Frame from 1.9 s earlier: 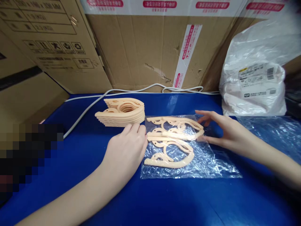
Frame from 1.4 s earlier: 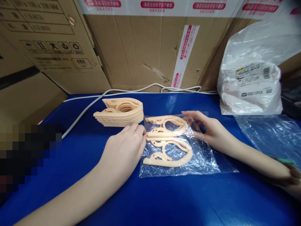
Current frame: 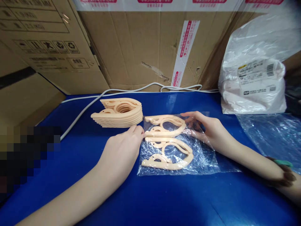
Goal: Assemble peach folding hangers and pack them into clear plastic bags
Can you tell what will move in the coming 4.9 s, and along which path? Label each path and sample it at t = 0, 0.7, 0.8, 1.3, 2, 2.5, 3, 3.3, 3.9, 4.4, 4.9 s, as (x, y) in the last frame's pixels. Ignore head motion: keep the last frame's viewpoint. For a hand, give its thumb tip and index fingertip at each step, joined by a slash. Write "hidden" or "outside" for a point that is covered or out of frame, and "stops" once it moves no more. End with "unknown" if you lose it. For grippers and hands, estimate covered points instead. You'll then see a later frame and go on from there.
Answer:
peach folding hanger: (122, 106) (122, 106) (122, 106) (121, 108) (138, 110) (185, 156) (205, 150) (215, 146) (187, 153) (174, 155) (169, 155)
left hand: (139, 135)/(140, 139) (144, 141)/(138, 140) (142, 133)/(133, 129) (121, 105)/(119, 85) (132, 126)/(135, 95) (181, 172)/(180, 141) (142, 162)/(137, 162) (142, 166)/(138, 169) (139, 167)/(138, 173) (141, 170)/(140, 170) (141, 169)/(140, 171)
right hand: (184, 129)/(181, 117) (188, 130)/(183, 116) (193, 128)/(188, 113) (204, 122)/(197, 110) (208, 126)/(202, 114) (188, 179)/(180, 139) unknown

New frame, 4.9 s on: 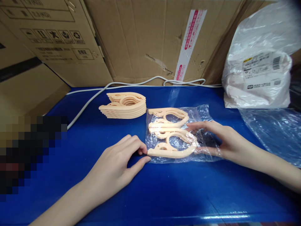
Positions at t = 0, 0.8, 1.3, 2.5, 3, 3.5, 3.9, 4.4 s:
clear plastic bag: (183, 135) (186, 135) (186, 135) (186, 135) (186, 135) (190, 135) (188, 135) (187, 135)
peach folding hanger: (126, 100) (126, 100) (126, 100) (185, 132) (186, 141) (243, 118) (214, 127) (192, 131)
left hand: (145, 155)/(144, 157) (122, 118)/(121, 107) (124, 109)/(123, 85) (178, 151)/(181, 114) (184, 158)/(180, 125) (178, 166)/(173, 111) (176, 165)/(170, 116) (171, 144)/(168, 113)
right hand: (195, 151)/(186, 129) (212, 134)/(204, 121) (215, 133)/(208, 122) (200, 126)/(191, 113) (189, 160)/(177, 122) (233, 127)/(235, 96) (218, 137)/(210, 107) (210, 140)/(202, 108)

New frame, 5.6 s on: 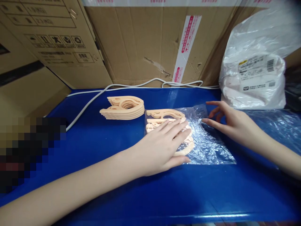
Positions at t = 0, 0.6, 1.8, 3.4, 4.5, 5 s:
clear plastic bag: (187, 136) (186, 136) (172, 121) (167, 97) stops
clear plastic bag: (277, 129) (277, 129) (277, 129) hidden (187, 148) (185, 147)
left hand: (190, 161)/(190, 132) (196, 162)/(197, 139) (188, 144)/(191, 141) (176, 137)/(183, 127) (157, 154)/(154, 115) (148, 149)/(152, 124)
right hand: (203, 121)/(204, 106) (194, 110)/(190, 95) (177, 114)/(171, 102) unknown

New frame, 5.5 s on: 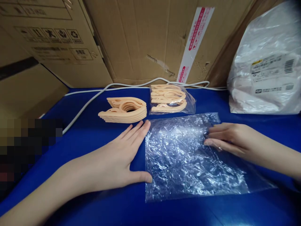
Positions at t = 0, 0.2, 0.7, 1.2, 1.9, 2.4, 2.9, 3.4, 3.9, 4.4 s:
clear plastic bag: (195, 157) (190, 154) (184, 156) (185, 160) (185, 160) (185, 160) (185, 160) (185, 160) (184, 161) (188, 161)
peach folding hanger: (126, 105) (126, 105) (126, 105) (126, 105) (125, 106) (138, 108) (188, 158) (225, 124) (230, 138) (195, 138)
left hand: (150, 177)/(150, 124) (149, 176)/(149, 122) (151, 190)/(155, 122) (150, 148)/(151, 95) (126, 111)/(128, 94) (138, 119)/(146, 93) (183, 172)/(187, 135) (163, 177)/(164, 117) (145, 179)/(149, 126) (146, 185)/(149, 130)

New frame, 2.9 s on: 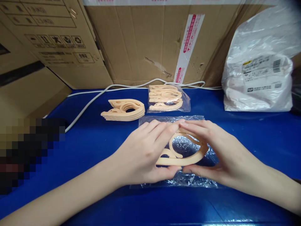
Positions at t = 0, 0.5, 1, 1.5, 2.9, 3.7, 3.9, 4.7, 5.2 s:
peach folding hanger: (180, 148) (212, 117) (219, 131) (189, 133) (164, 130) stops
peach folding hanger: (126, 107) (126, 107) (126, 107) (126, 107) (126, 107) (126, 107) (126, 106) (177, 145) (179, 146)
left hand: (176, 162)/(179, 129) (158, 168)/(159, 114) (142, 171)/(146, 123) (142, 176)/(146, 127) (151, 153)/(154, 99) (129, 117)/(126, 95) (128, 115)/(125, 95) (171, 170)/(172, 121) (177, 167)/(172, 124)
right hand: (186, 166)/(181, 126) (216, 134)/(226, 80) (223, 138)/(219, 96) (205, 136)/(200, 106) (198, 140)/(194, 106) (204, 143)/(193, 114) (205, 140)/(193, 113) (195, 142)/(185, 126) (186, 165)/(181, 128)

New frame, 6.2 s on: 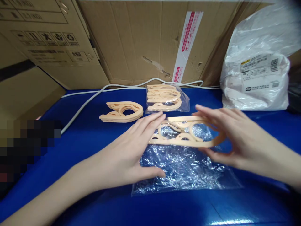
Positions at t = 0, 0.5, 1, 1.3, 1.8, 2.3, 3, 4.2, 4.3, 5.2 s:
peach folding hanger: (188, 131) (231, 134) (216, 155) (200, 158) (180, 163) (172, 163) (169, 163) (167, 163) (167, 163) hidden
peach folding hanger: (124, 110) (124, 110) (124, 110) (124, 110) (124, 110) (124, 110) (124, 110) (124, 110) (124, 110) (175, 154)
left hand: (165, 174)/(168, 119) (139, 183)/(154, 127) (140, 190)/(151, 126) (145, 188)/(152, 124) (159, 186)/(162, 130) (157, 179)/(163, 133) (157, 180)/(163, 133) (129, 119)/(126, 102) (128, 119)/(126, 101) (181, 179)/(174, 133)
right hand: (203, 146)/(195, 110) (236, 136)/(219, 111) (225, 168)/(202, 132) (216, 164)/(199, 129) (205, 166)/(187, 131) (198, 164)/(182, 130) (197, 163)/(182, 129) (206, 142)/(193, 118) (205, 142)/(193, 119) (184, 170)/(177, 133)

